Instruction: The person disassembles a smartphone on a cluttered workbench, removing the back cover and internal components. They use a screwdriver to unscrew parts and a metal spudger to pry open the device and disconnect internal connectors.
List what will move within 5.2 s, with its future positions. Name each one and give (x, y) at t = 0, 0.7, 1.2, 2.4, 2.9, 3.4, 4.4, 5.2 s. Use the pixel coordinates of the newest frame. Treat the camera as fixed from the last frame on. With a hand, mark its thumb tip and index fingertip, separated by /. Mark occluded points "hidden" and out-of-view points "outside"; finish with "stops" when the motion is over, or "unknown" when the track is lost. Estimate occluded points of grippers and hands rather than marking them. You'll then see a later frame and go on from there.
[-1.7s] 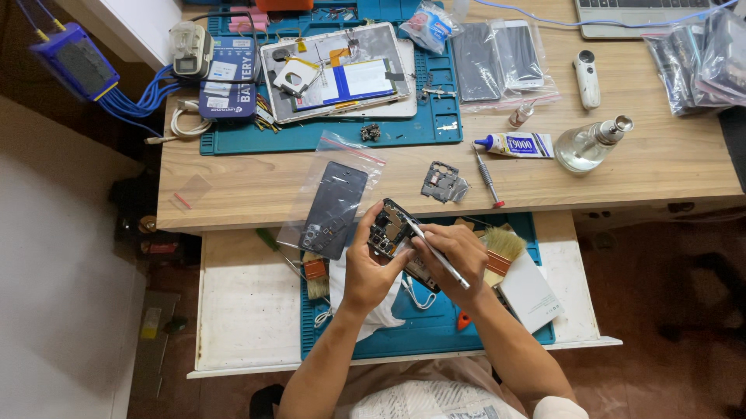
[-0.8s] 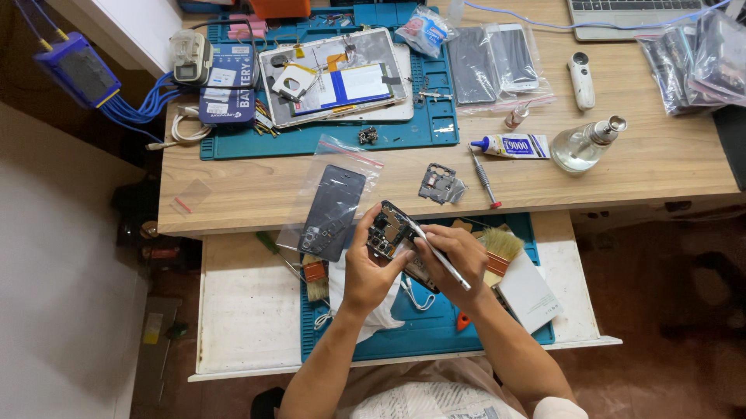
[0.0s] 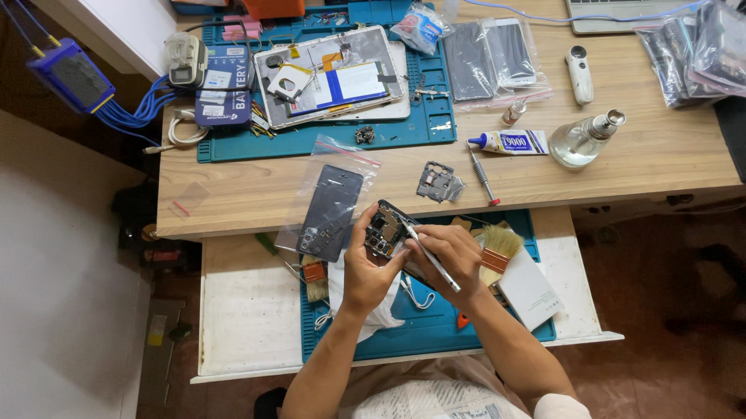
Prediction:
opened black smartphone: (403, 246) (405, 247) (405, 247) (415, 263) (427, 269) (423, 259) (381, 241) (388, 244)
silver metal spudger: (431, 256) (420, 261) (422, 262) (459, 237) (455, 237) (461, 234) (512, 174) (512, 175)
left hand: (408, 250)/(369, 201) (408, 250)/(373, 203) (410, 252)/(368, 200) (415, 258)/(403, 224) (413, 253)/(414, 231) (422, 261)/(410, 224) (376, 242)/(363, 214) (386, 244)/(369, 214)
right hand: (409, 245)/(413, 239) (407, 249)/(408, 241) (408, 246)/(409, 240) (428, 234)/(434, 206) (424, 239)/(434, 202) (430, 231)/(452, 193) (522, 184)/(526, 184) (475, 176)/(485, 171)

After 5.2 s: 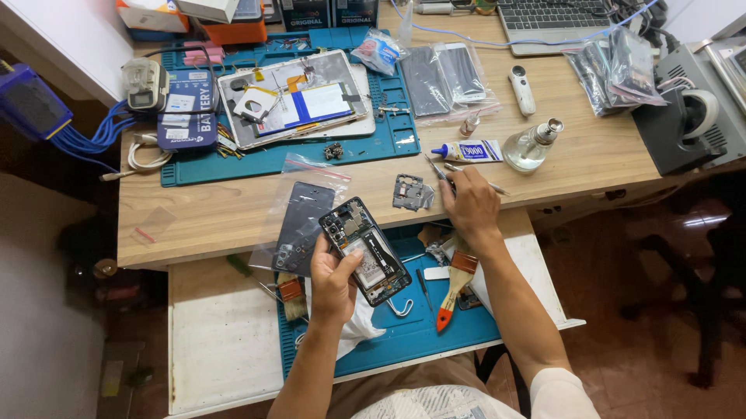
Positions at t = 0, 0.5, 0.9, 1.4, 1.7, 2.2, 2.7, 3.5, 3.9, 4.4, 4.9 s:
precision screwdriver with red cap: (442, 177) (441, 189) (394, 236) (387, 244) (387, 243) (388, 242) (387, 242) (377, 242) (382, 241) stops
left hand: (363, 251)/(345, 224) (372, 250)/(350, 221) (374, 252)/(354, 219) (379, 254)/(359, 219) stops
right hand: (440, 183)/(448, 179) (441, 190)/(439, 185) (413, 240)/(405, 234) (399, 242)/(396, 240) (399, 240)/(396, 239) (398, 240)/(395, 237) (396, 241)/(392, 238) (384, 239)/(387, 242) (383, 248)/(386, 236) (382, 245)/(397, 237) (385, 242)/(400, 237)

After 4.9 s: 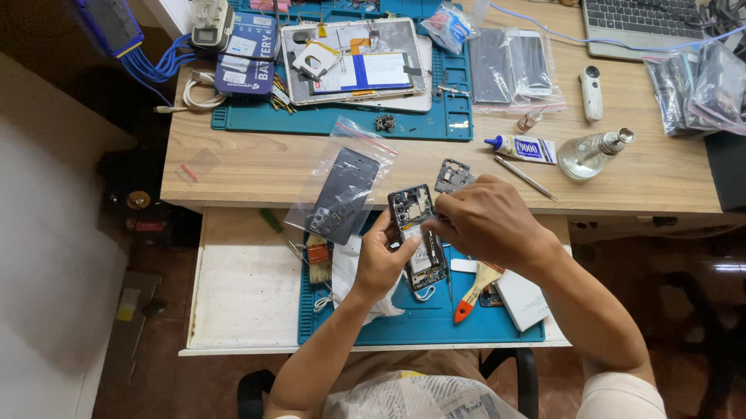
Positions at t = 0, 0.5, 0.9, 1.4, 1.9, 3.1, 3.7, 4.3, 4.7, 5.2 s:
opened black smartphone: (417, 236) (418, 237) (419, 237) (408, 228) (383, 216) (425, 244) (416, 255) stops
precision screwdriver with red cap: (432, 222) (433, 222) (437, 221) (457, 199) (436, 186) stops
left hand: (421, 237)/(404, 197) (422, 238)/(404, 198) (421, 238)/(404, 199) (409, 231)/(394, 196) (389, 219)/(366, 190) (421, 242)/(417, 208) (422, 228)/(419, 211) (416, 228)/(412, 215) stops
right hand: (431, 222)/(447, 220) (431, 221)/(448, 223) (426, 230)/(436, 216) (450, 201)/(450, 202) (436, 190)/(437, 188) (445, 214)/(437, 203) (433, 222)/(424, 215) (428, 226)/(424, 223) stops

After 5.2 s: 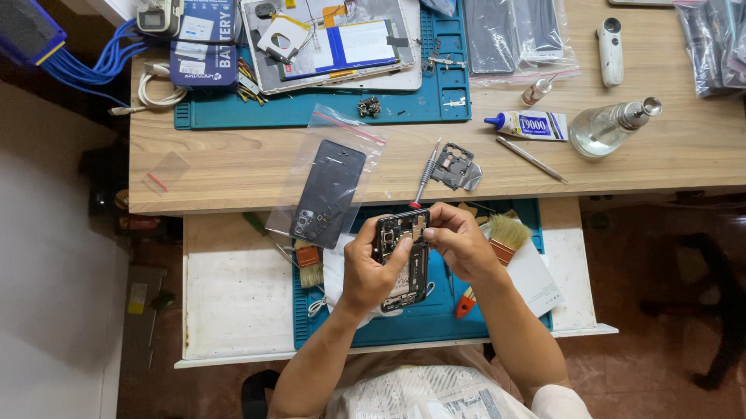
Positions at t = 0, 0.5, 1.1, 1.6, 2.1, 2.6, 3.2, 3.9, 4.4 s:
left hand: (408, 239)/(404, 221) (403, 237)/(400, 221) (409, 239)/(404, 227) (399, 232)/(392, 225) (400, 228)/(393, 225) (401, 228)/(392, 222) (399, 229)/(390, 223) (401, 231)/(392, 225) (389, 226)/(384, 212)

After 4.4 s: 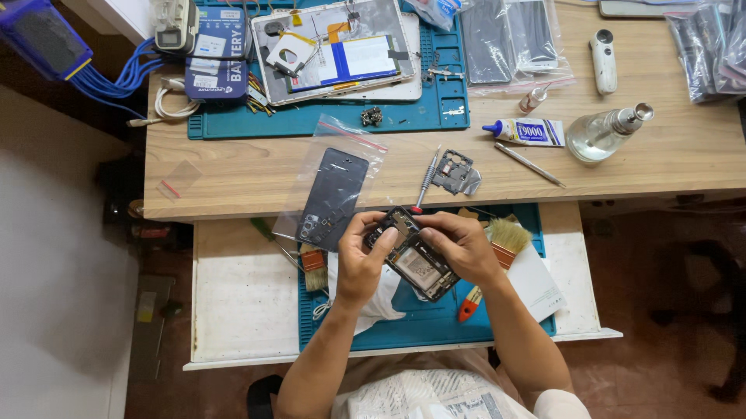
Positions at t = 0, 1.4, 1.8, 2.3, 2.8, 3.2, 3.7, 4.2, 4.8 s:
opened black smartphone: (411, 254) (416, 271) (416, 272) (417, 271) (416, 271) (417, 271) (421, 275) (423, 277) (424, 281)
left hand: (391, 228)/(386, 215) (392, 231)/(396, 228) (395, 232)/(397, 231) (394, 233)/(397, 230) (394, 234)/(395, 228) (396, 236)/(397, 229) (405, 243)/(406, 234) stops
right hand: (422, 230)/(413, 220) (418, 243)/(405, 239) (418, 243)/(402, 239) (419, 244)/(402, 240) (417, 245)/(402, 240) (416, 246)/(408, 229) (413, 244)/(412, 249) stops

